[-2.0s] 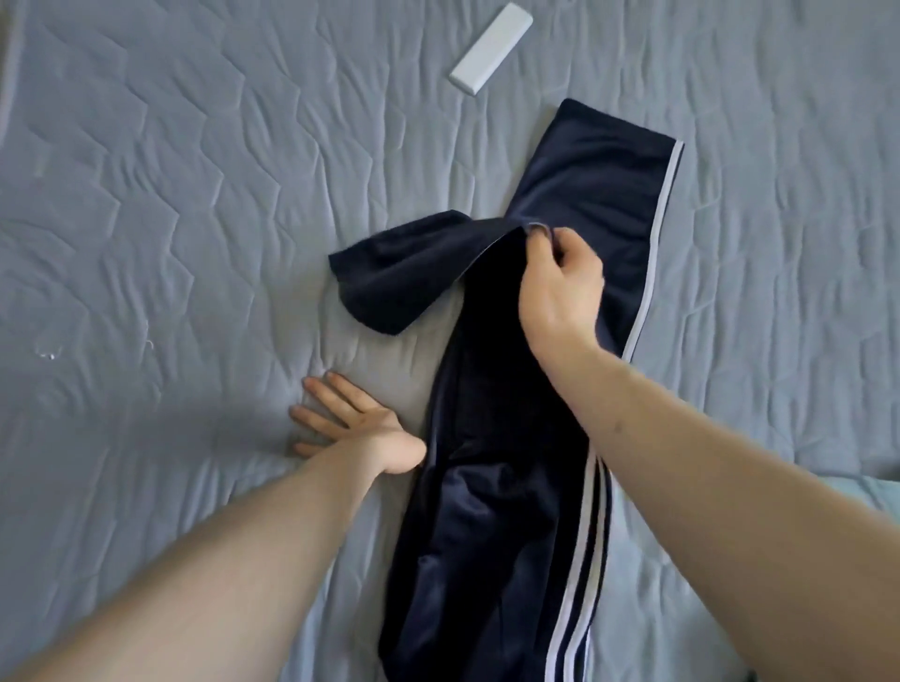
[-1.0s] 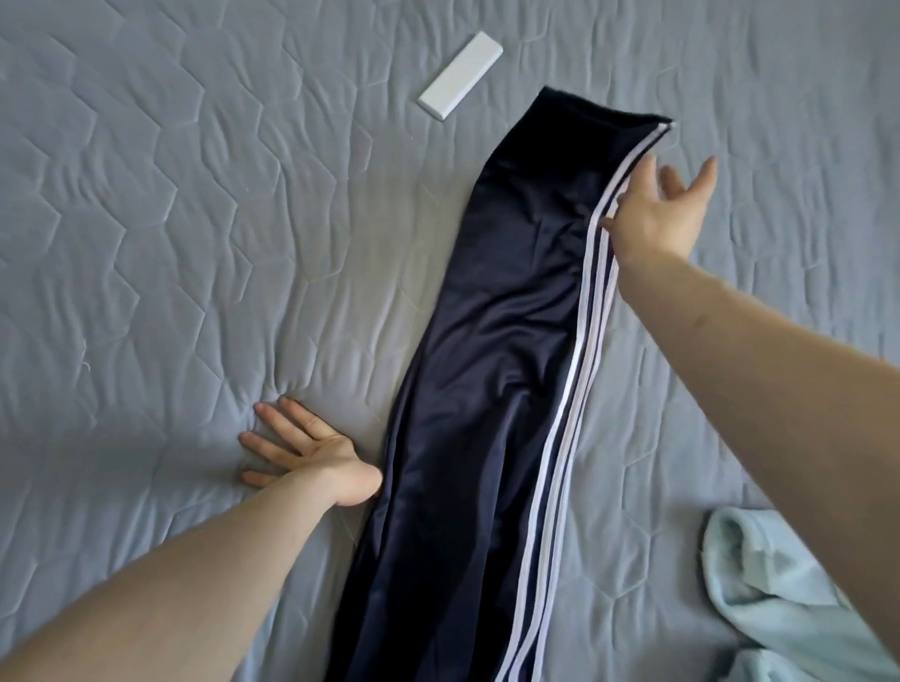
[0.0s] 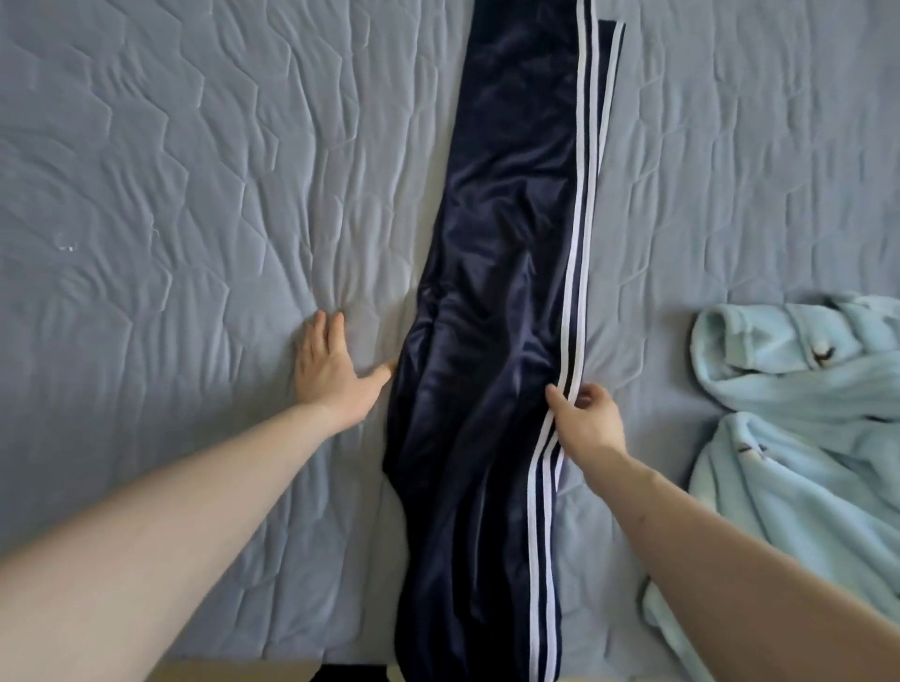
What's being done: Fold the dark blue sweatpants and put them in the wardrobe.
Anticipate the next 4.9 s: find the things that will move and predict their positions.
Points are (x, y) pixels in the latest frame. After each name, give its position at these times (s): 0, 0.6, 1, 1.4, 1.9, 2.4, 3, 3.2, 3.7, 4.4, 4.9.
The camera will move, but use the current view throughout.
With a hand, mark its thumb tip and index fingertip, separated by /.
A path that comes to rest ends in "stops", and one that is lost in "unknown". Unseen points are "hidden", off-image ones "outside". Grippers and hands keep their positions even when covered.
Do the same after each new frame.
dark blue sweatpants with white stripes: (495, 316) (494, 341) (490, 368) (508, 309) (511, 256) (511, 262) (468, 547) (466, 565) (492, 377) (500, 359) (505, 478)
left hand: (390, 358)/(331, 312) (450, 660)/(435, 635) (392, 659)/(379, 653) (422, 421)/(409, 409) (415, 332)/(402, 319) (443, 396)/(420, 389) outside outside (375, 212)/(402, 260) (450, 465)/(436, 468) (443, 450)/(431, 415)
right hand: (549, 383)/(563, 392) (508, 646)/(515, 647) (530, 679)/(529, 665) (582, 442)/(563, 455) (584, 364)/(609, 353) (536, 404)/(553, 404) outside outside (683, 284)/(634, 308) (514, 483)/(519, 505) (567, 518)/(613, 519)

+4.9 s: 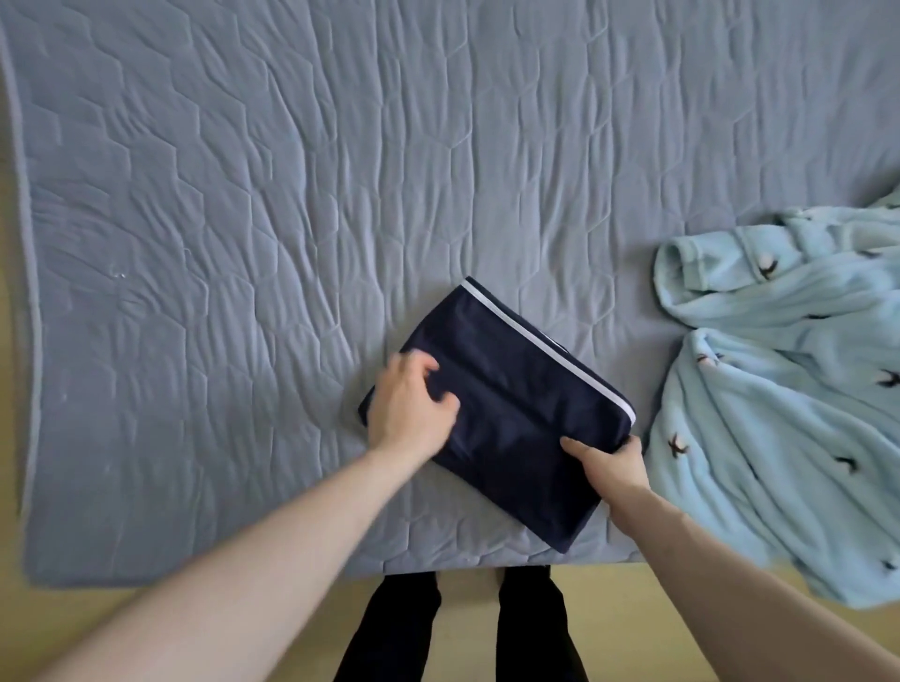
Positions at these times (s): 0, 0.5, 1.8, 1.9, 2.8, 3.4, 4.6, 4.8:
dark blue sweatpants with white stripes: (503, 411) (512, 445) hidden hidden hidden hidden hidden hidden
left hand: (449, 395)/(436, 369) (464, 406)/(449, 394) unknown
right hand: (560, 437)/(602, 434) (569, 455)/(594, 436) unknown

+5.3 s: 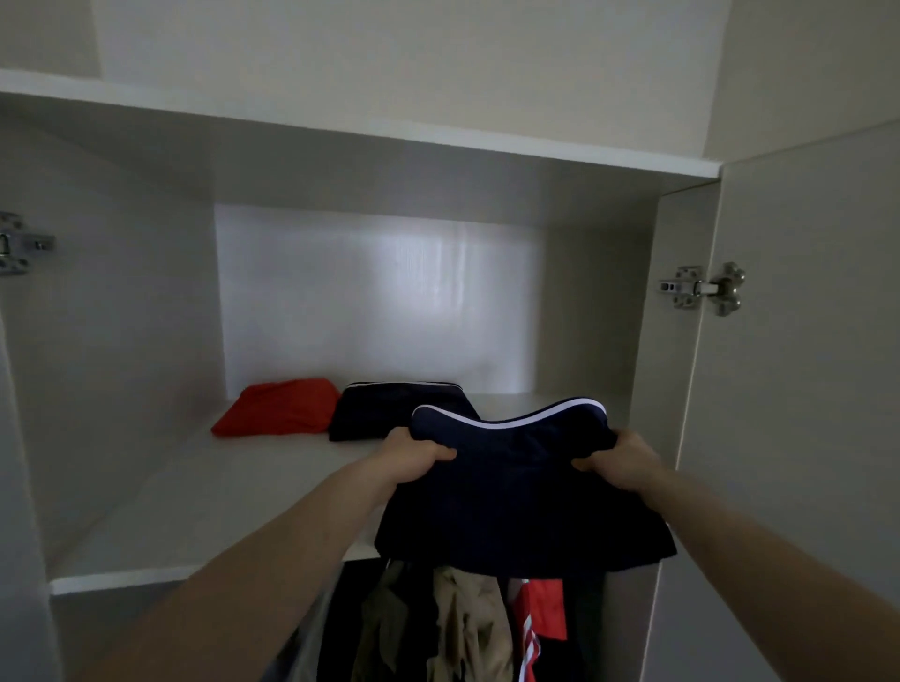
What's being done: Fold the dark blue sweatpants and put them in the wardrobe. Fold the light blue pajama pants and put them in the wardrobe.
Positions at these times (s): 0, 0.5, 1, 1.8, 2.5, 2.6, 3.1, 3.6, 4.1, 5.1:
dark blue sweatpants with white stripes: (517, 489) (537, 484) (564, 448) (544, 422) (535, 412) (535, 412) (533, 406) (533, 405) (533, 405) hidden
left hand: (457, 456)/(443, 448) (475, 430)/(458, 431) (508, 409)/(501, 402) (468, 429)/(457, 399) (466, 428)/(458, 397) (465, 429)/(457, 398) (465, 428)/(458, 398) (469, 442)/(477, 415) outside/(745, 681) unknown
right hand: (572, 466)/(588, 451) (510, 471)/(533, 459) (529, 444)/(550, 433) (534, 411)/(545, 404) (536, 408)/(542, 406) (534, 409)/(540, 406) (520, 423)/(535, 409) (511, 474)/(528, 444) outside unknown

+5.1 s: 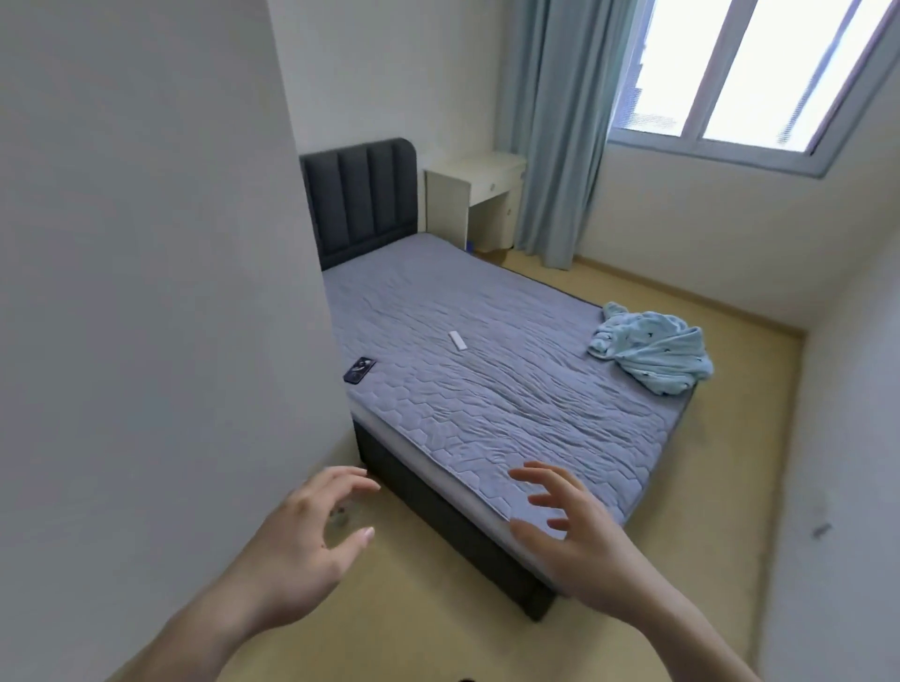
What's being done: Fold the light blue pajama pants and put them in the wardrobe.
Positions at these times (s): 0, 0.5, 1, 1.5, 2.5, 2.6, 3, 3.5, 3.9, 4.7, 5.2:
light blue fleece pajama pants: (661, 371) (661, 371) (661, 371) (661, 371) (661, 371) (661, 371) (666, 371) (664, 369) (672, 352) (670, 322) (642, 305)
left hand: (373, 528)/(381, 494) (604, 376)/(610, 357) (689, 336)/(691, 324) (677, 310)/(676, 297) (667, 300)/(659, 296) (664, 306)/(657, 301) (656, 323)/(651, 320) (651, 329)/(646, 329) (656, 343)/(650, 343) (666, 312)/(656, 318) (661, 261)/(653, 267)
right hand: (509, 517)/(507, 476) (697, 421)/(704, 390) (777, 354)/(777, 334) (759, 302)/(744, 297) (704, 316)/(694, 311) (696, 322)/(685, 316) (688, 342)/(683, 342) (676, 352)/(666, 341) (681, 348)/(687, 344) (707, 238)/(717, 238) (684, 260)/(671, 247)

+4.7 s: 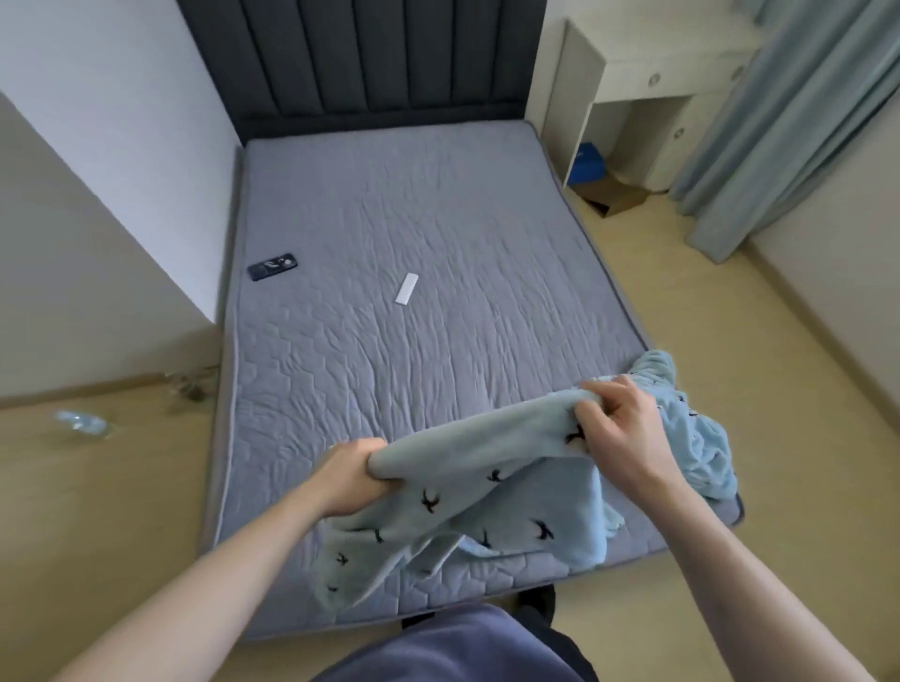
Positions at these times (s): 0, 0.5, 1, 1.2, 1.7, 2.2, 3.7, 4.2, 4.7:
light blue fleece pajama pants: (471, 492) (420, 434) (399, 457) (423, 489) (443, 517) (429, 512) (399, 355) (426, 450) (434, 445)
left hand: (402, 483)/(382, 478) (369, 397)/(376, 392) (337, 368)/(318, 352) (340, 437)/(325, 391) (344, 464)/(343, 471) (347, 470)/(328, 479) (339, 415)/(325, 421) (365, 571)/(379, 557) (415, 532)/(428, 524)
right hand: (591, 409)/(614, 425) (485, 419)/(501, 371) (446, 482)/(439, 475) (463, 470)/(457, 445) (492, 515)/(488, 485) (550, 486)/(557, 496) (513, 385)/(509, 389) (516, 536)/(507, 543) (515, 562)/(501, 556)

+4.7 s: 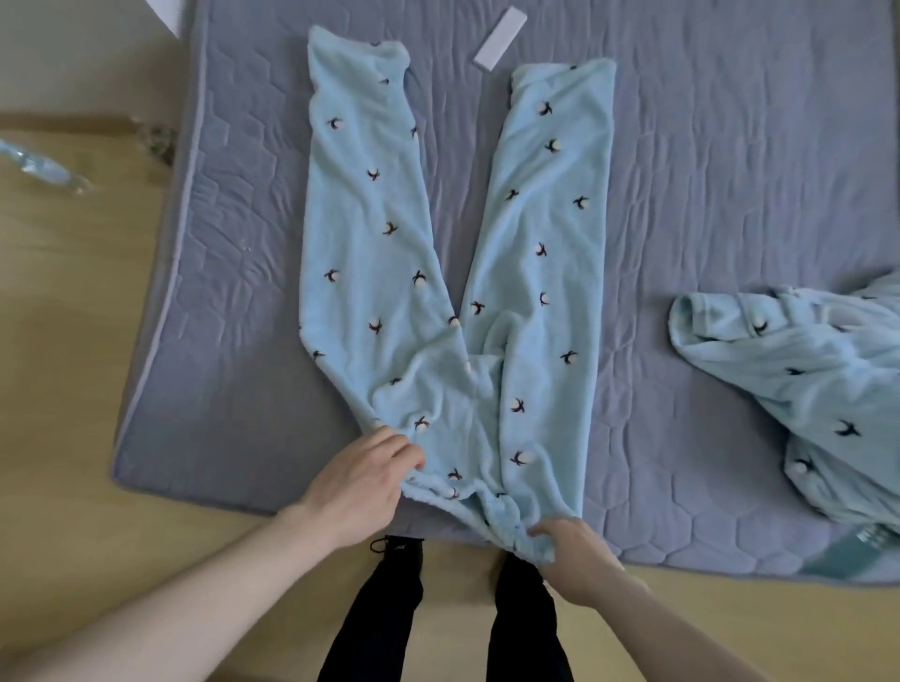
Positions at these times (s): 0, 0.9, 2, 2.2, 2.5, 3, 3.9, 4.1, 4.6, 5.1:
light blue fleece pajama pants: (464, 337) (535, 317) (545, 294) (537, 271) (537, 271) (525, 211) (533, 189) (535, 231) (529, 277) (527, 326)
left hand: (390, 481)/(415, 474) (514, 449)/(543, 438) (590, 321)/(580, 324) (487, 267)/(474, 253) (458, 264)/(409, 233) (463, 261)/(405, 230) (473, 265)/(407, 230) (473, 267)/(406, 229) (461, 271)/(410, 232) (442, 378)/(416, 354)
right hand: (547, 557)/(527, 529) (589, 484)/(583, 473) (573, 506)/(576, 501) (568, 415)/(584, 422) (557, 243)/(574, 231) (599, 166)/(597, 173) (586, 58)/(592, 66) (584, 120)/(620, 117) (563, 300)/(577, 306) (554, 418)/(571, 420)

